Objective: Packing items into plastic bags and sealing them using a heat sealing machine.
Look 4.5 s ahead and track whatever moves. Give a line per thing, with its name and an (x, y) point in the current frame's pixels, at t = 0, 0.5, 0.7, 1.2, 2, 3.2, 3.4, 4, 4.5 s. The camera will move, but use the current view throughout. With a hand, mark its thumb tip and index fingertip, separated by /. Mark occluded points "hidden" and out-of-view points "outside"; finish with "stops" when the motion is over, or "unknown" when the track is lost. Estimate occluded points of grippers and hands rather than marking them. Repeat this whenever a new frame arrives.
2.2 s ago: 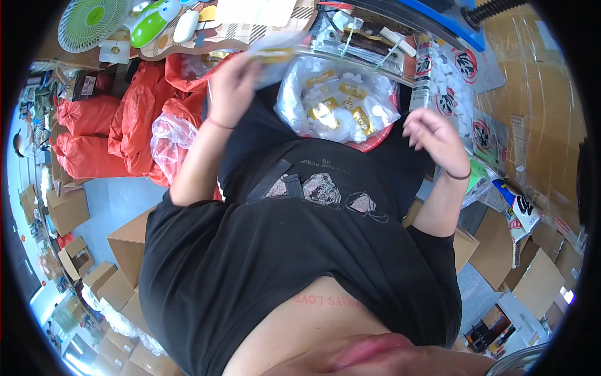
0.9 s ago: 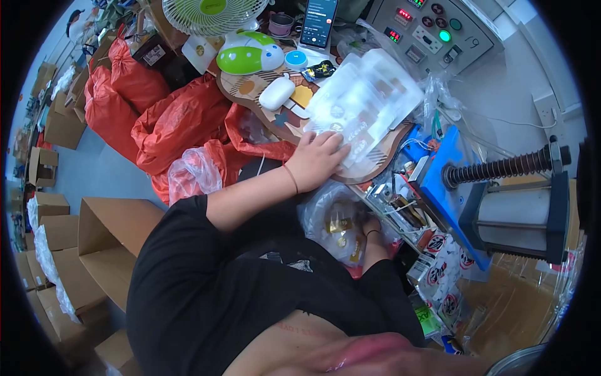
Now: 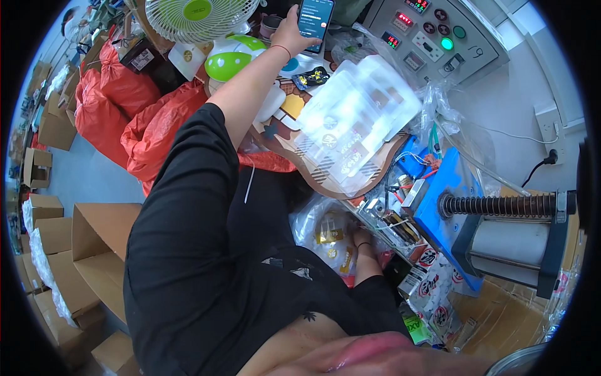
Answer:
clear pouch with gold label: (340, 146) (337, 155) (333, 185) (365, 253) (376, 284) hidden hidden hidden hidden
clear pouch with gold label: hidden hidden hidden hidden hidden (379, 268) (370, 284) (379, 254) (383, 239)
white plastic spout: hidden hidden hidden (386, 283) (407, 250) hidden hidden hidden hidden
white plastic spout: hidden hidden hidden hidden hidden (415, 269) (410, 283) (411, 240) hidden
left hand: (317, 43)/(294, 7) (330, 180)/(349, 153) (320, 192)/(343, 172) (355, 242)/(354, 237) (368, 280)/(375, 274) (369, 277)/(364, 271) (374, 288)/(371, 286) (379, 269)/(383, 264) (359, 164)/(362, 138)
right hand: (352, 223)/(355, 222) (352, 219)/(359, 215) (366, 220)/(371, 217) (396, 277)/(390, 275) (419, 287)/(425, 282) (417, 275)/(416, 267) (420, 280)/(417, 271) (428, 275)/(436, 268) (436, 278)/(440, 274)

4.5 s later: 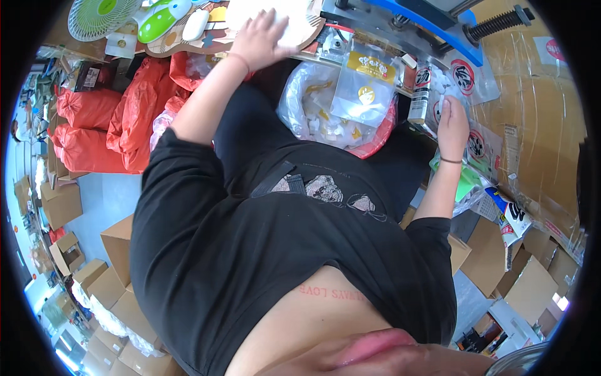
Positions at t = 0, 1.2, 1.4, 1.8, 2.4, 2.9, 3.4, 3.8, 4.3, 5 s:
clear pouch with gold label: hidden hidden hidden (333, 68) (371, 123) (364, 84) (364, 84) hidden hidden hidden
clear pouch with gold label: hidden hidden hidden hidden hidden (270, 2) (325, 64) (373, 125) (364, 83) hidden
white plastic spout: hidden hidden hidden (418, 95) (395, 81) hidden hidden hidden hidden hidden
white plastic spout: hidden hidden hidden hidden hidden (431, 124) (399, 103) (402, 83) hidden hidden
left hand: (294, 21)/outside (356, 62)/(351, 60) (302, 17)/(287, 1) (317, 71)/(317, 69) (372, 119)/(379, 115) (296, 12)/outside (314, 73)/(310, 74) (372, 120)/(371, 126) (357, 67)/(354, 63) (331, 78)/(325, 79)
right hand: (445, 101)/(448, 98) (432, 100)/(436, 89) (435, 103)/(438, 93) (424, 97)/(420, 86) (426, 90)/(426, 81) (428, 128)/(427, 119) (398, 103)/(401, 100) (401, 80)/(398, 80) (424, 112)/(425, 107) (396, 89)/(395, 84)

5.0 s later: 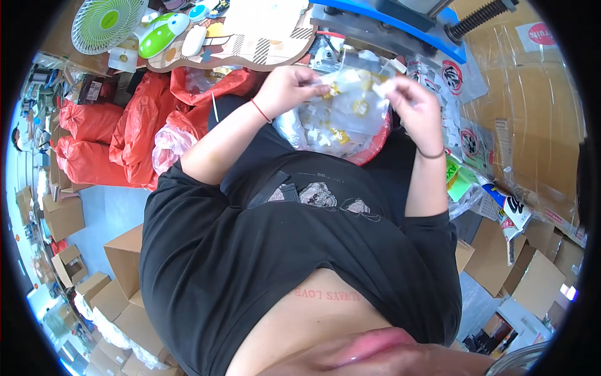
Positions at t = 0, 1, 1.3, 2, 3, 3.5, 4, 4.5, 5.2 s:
clear pouch with gold label: hidden (274, 19) (278, 50) (371, 133) (356, 88) hidden hidden hidden hidden
clear pouch with gold label: hidden hidden hidden hidden (281, 56) (358, 119) (370, 135) (370, 139) (355, 91)
white plastic spout: hidden hidden hidden hidden (444, 121) (382, 81) (397, 106) (396, 105) hidden
left hand: (325, 88)/(319, 89) (310, 37)/(292, 26) (283, 66)/(282, 47) (364, 126)/(366, 128) (295, 75)/(292, 60) (358, 115)/(355, 119) (368, 142)/(374, 137) (368, 143)/(374, 138) (282, 35)/(267, 13)
right hand: (387, 94)/(386, 90) (430, 106)/(425, 112) (420, 102)/(418, 105) (395, 91)/(387, 89) (438, 115)/(442, 109) (391, 85)/(387, 83) (405, 102)/(400, 93) (404, 103)/(400, 93) (419, 105)/(417, 104)

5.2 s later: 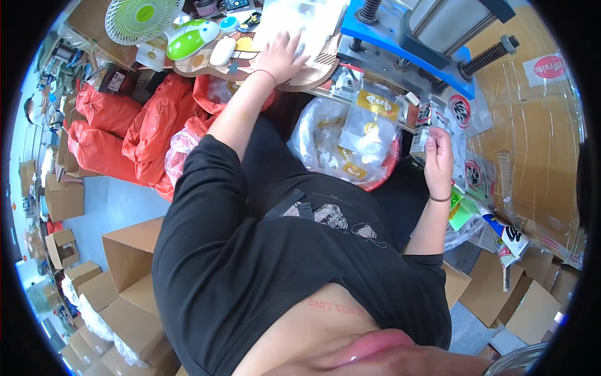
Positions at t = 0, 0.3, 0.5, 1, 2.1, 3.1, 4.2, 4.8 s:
clear pouch with gold label: (291, 33) (323, 77) (365, 114) (386, 152) (372, 121) hidden hidden hidden
clear pouch with gold label: hidden hidden hidden hidden (306, 77) (375, 123) hidden hidden
clear pouch with gold label: hidden hidden hidden hidden hidden hidden (371, 135) (373, 116)
white plastic spout: hidden (407, 132) (399, 111) (413, 118) hidden hidden hidden hidden
white plastic spout: hidden hidden hidden hidden (451, 154) (386, 85) hidden hidden
left hand: (309, 58)/(298, 35) (305, 89)/(305, 81) (344, 115)/(341, 114) (383, 148)/(381, 154) (309, 92)/(310, 74) (375, 119)/(379, 118) (363, 132)/(364, 133) (373, 110)/(373, 108)
right hand: (429, 137)/(427, 136) (414, 127)/(411, 128) (404, 110)/(403, 109) (421, 117)/(417, 117) (446, 159)/(444, 150) (428, 127)/(434, 119) (409, 106)/(407, 108) (428, 134)/(432, 127)

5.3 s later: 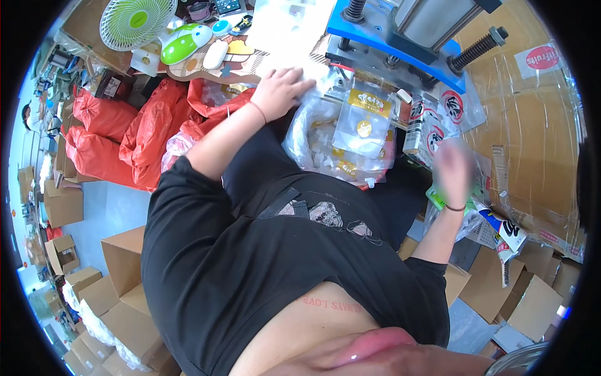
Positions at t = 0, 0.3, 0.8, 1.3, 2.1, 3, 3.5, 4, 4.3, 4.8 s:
clear pouch with gold label: (299, 73) (353, 106) (372, 160) (364, 117) hidden hidden hidden hidden hidden hidden
clear pouch with gold label: hidden hidden hidden hidden hidden (291, 32) (327, 88) (374, 157) (368, 120) (363, 114)
white plastic spout: hidden (386, 126) (399, 127) hidden hidden hidden hidden hidden hidden hidden
white plastic spout: hidden hidden hidden hidden hidden hidden (411, 138) (399, 125) (380, 83) hidden
left hand: (302, 94)/(308, 78) (330, 109)/(327, 106) (372, 156)/(374, 158) (348, 87)/(341, 80) (348, 118)/(349, 118) (327, 61)/(310, 45) (308, 94)/(309, 94) (366, 152)/(368, 153) (366, 123)/(367, 123) (296, 70)/(295, 49)
right hand: (437, 153)/(437, 147) (396, 122)/(394, 120) (407, 120)/(402, 110) (421, 156)/(421, 152) (399, 100)/(396, 100) (433, 163)/(434, 157) (418, 135)/(417, 130) (403, 122)/(398, 114) (429, 150)/(434, 145) (447, 164)/(447, 159)

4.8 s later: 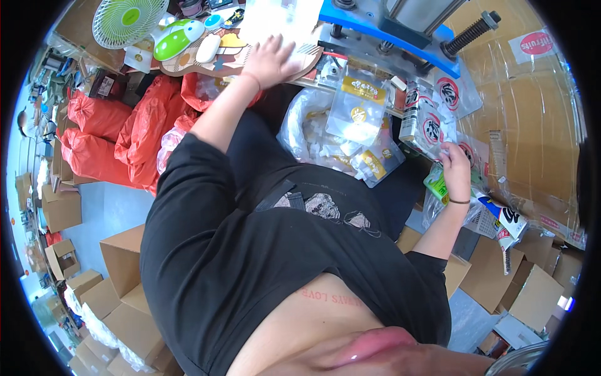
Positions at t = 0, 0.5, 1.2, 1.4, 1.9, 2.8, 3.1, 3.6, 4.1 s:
clear pouch with gold label: (279, 28) (352, 110) (379, 132) (373, 147) (361, 104) (369, 115) hidden hidden hidden
clear pouch with gold label: hidden hidden hidden hidden hidden (293, 17) (283, 33) (274, 70) (357, 131)
white plastic spout: hidden (393, 100) (400, 101) (401, 113) hidden hidden hidden hidden hidden
white plastic spout: hidden hidden hidden hidden hidden (447, 145) (441, 141) (447, 135) (378, 92)
left hand: (290, 60)/(290, 39) (338, 108)/(337, 112) (369, 134)/(366, 139) (374, 137)/(373, 143) (362, 98)/(365, 97) (310, 9)/outside (301, 19)/(289, 1) (293, 95)/(291, 75) (350, 131)/(345, 132)
right hand: (444, 153)/(444, 147) (390, 104)/(387, 92) (407, 100)/(403, 90) (408, 109)/(400, 100) (426, 141)/(435, 131) (439, 146)/(443, 143) (434, 139)/(439, 132) (442, 136)/(445, 128) (384, 96)/(379, 95)

